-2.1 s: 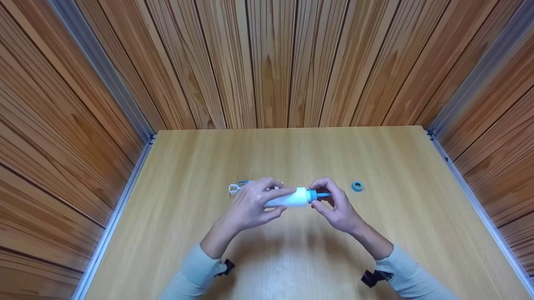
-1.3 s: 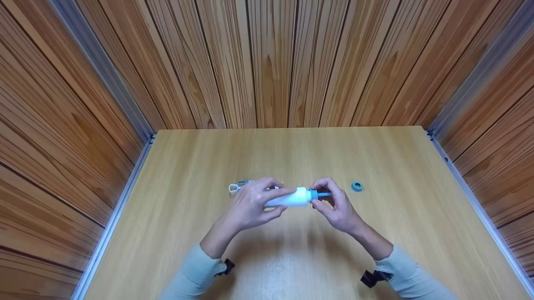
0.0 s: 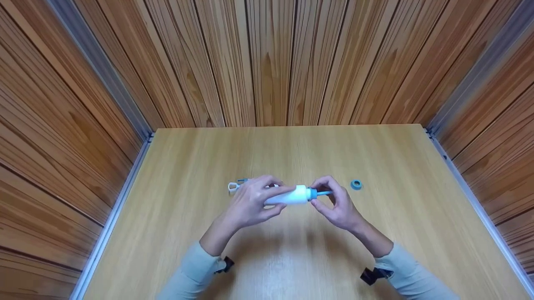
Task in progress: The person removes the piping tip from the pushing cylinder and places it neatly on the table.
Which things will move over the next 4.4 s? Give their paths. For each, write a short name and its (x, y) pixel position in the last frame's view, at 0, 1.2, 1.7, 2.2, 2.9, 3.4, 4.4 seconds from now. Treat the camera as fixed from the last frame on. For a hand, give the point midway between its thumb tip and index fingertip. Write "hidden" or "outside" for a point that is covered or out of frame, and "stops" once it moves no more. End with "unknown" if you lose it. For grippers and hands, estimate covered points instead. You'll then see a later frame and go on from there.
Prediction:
white piping cylinder with blue collar and plunger: (275, 197) (267, 194) (263, 194) (261, 196) (259, 202) stops
left hand: (294, 198) (285, 195) (282, 196) (279, 197) (275, 203) stops

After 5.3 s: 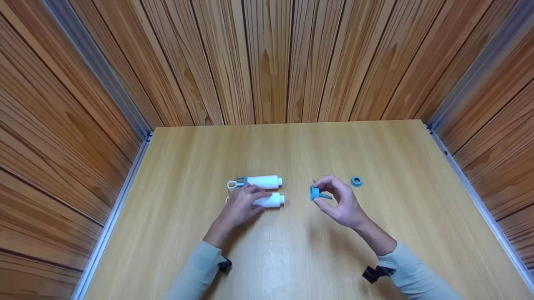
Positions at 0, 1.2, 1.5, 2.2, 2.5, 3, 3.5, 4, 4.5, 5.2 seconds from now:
thin blue piping tip: (324, 196) (322, 198) (320, 200) (317, 198) (314, 196) (312, 195) (309, 195) stops
blue screw ring: (315, 193) (313, 195) (311, 197) (308, 196) (306, 195) (303, 193) (302, 192) stops
left hand: (272, 201) (274, 202) (276, 201) (288, 194) (292, 193) (299, 193) stops
right hand: (318, 194) (316, 196) (315, 197) (311, 197) (310, 197) (307, 195) (306, 193) (309, 193) stops

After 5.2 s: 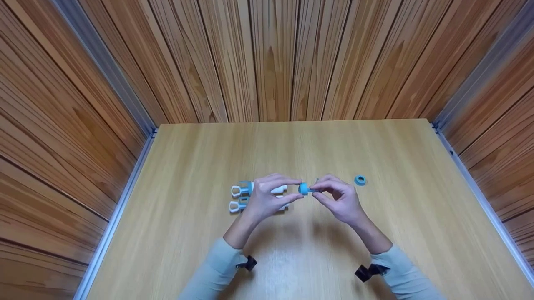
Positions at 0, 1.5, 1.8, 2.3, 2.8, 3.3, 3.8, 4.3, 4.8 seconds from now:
thin blue piping tip: (310, 190) (311, 189) (312, 189) (311, 190) (309, 189) (309, 190) (308, 189) (316, 187) (323, 186)
blue screw ring: (304, 188) (307, 188) (308, 189) (309, 189) (312, 187) (316, 186) (326, 184) (338, 182) (351, 183)
left hand: (305, 189) (309, 190) (310, 190) (308, 190) (307, 191) (306, 191) (306, 191) (313, 189) (321, 189)
right hand: (316, 193) (314, 190) (314, 190) (315, 190) (318, 189) (322, 189) (331, 186) (344, 185) (357, 186)

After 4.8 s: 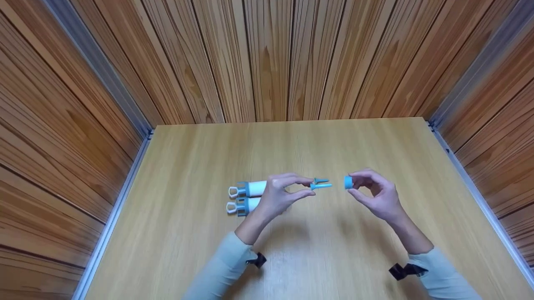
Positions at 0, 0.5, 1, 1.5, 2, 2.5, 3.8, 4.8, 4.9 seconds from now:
thin blue piping tip: (320, 186) (322, 181) (324, 186) (326, 191) (325, 197) (325, 201) stops
blue screw ring: (348, 182) (355, 183) (361, 184) (361, 189) (362, 198) stops
left hand: (318, 189) (320, 184) (323, 188) (325, 193) (325, 198) (327, 202) (327, 204) (327, 195) (326, 194)
right hand: (354, 185) (362, 187) (368, 187) (367, 191) (367, 199) (368, 203) (368, 201) (372, 192) (372, 190)

